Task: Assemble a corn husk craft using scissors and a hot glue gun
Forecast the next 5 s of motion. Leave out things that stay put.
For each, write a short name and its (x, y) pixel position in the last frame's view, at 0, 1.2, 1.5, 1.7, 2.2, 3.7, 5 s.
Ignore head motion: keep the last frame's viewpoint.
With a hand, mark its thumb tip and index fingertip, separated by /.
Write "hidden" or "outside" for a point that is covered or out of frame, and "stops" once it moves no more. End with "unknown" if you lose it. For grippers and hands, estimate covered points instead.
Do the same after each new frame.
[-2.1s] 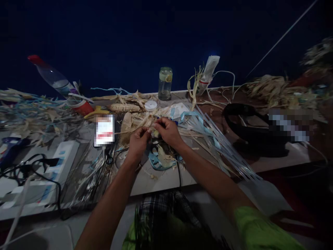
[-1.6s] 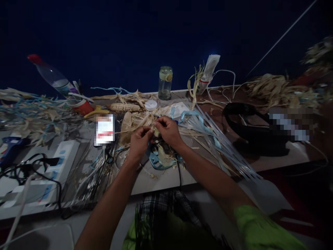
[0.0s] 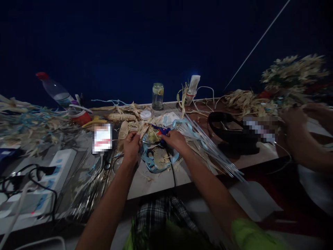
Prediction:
blue hot glue gun: (163, 131) (162, 137) (167, 127) (166, 124) (167, 129) (162, 133) (163, 132)
right hand: (161, 135)/(167, 139) (163, 132)/(159, 135) (164, 131)/(163, 131) (161, 130)/(160, 128) (160, 137)/(160, 136) (156, 140)/(155, 137) (157, 139)/(156, 136)

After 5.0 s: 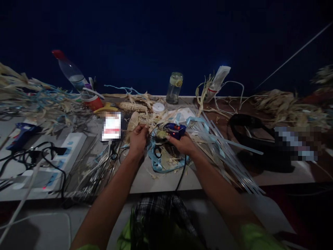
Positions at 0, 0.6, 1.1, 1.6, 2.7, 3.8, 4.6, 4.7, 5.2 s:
blue hot glue gun: (175, 130) (175, 130) (182, 126) (182, 126) (182, 128) stops
left hand: (149, 126)/(148, 128) (150, 126)/(148, 129) (151, 127)/(149, 129) (154, 128)/(151, 130) (154, 128)/(152, 130) (160, 131)/(156, 136) stops
right hand: (167, 137)/(166, 133) (167, 137)/(166, 133) (186, 119)/(177, 127) (178, 124)/(177, 130) (185, 132)/(187, 137) (160, 131)/(160, 131) stops

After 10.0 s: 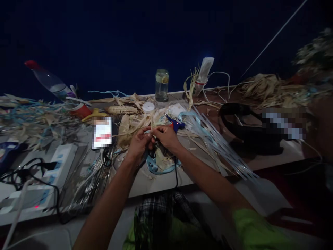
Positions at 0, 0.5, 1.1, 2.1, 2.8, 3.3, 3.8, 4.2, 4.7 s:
left hand: (153, 134)/(152, 129) (148, 132)/(149, 129) (155, 138)/(157, 136) (158, 137)/(158, 136) (155, 137)/(157, 136) (154, 134)/(154, 134) (155, 136)/(156, 136) stops
right hand: (150, 130)/(152, 136) (159, 125)/(158, 120) (158, 127)/(161, 129) (157, 124)/(160, 130) (156, 124)/(162, 130) (157, 124)/(157, 130) (155, 127)/(157, 132) stops

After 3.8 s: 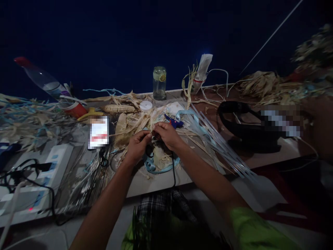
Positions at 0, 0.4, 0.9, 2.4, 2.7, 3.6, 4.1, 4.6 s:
thin craft stem wrapped with corn husk: (135, 133) (136, 133) (135, 133) (123, 132) (127, 131) (133, 132) stops
left hand: (152, 135)/(153, 135) (153, 137)/(153, 136) (154, 136)/(154, 137) (136, 127)/(136, 127) (142, 129)/(142, 129) (149, 135)/(149, 135) (149, 137)/(148, 142) (150, 135)/(152, 133)
right hand: (152, 126)/(154, 131) (153, 127)/(154, 132) (152, 127)/(156, 132) (152, 135)/(151, 136) (154, 129)/(152, 130) (155, 125)/(156, 131) (149, 132)/(147, 128) (151, 128)/(153, 130)

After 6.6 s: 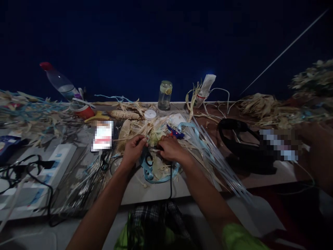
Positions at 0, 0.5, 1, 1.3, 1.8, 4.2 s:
left hand: (146, 139)/(147, 140) (146, 138)/(147, 139) (143, 137)/(145, 138) (143, 136)/(144, 136) (150, 135)/(150, 137) (145, 130)/(145, 130)
right hand: (158, 152)/(159, 149) (161, 141)/(156, 136) (165, 135)/(159, 135) (161, 136)/(155, 134) (157, 134)/(158, 137) (158, 117)/(155, 119)

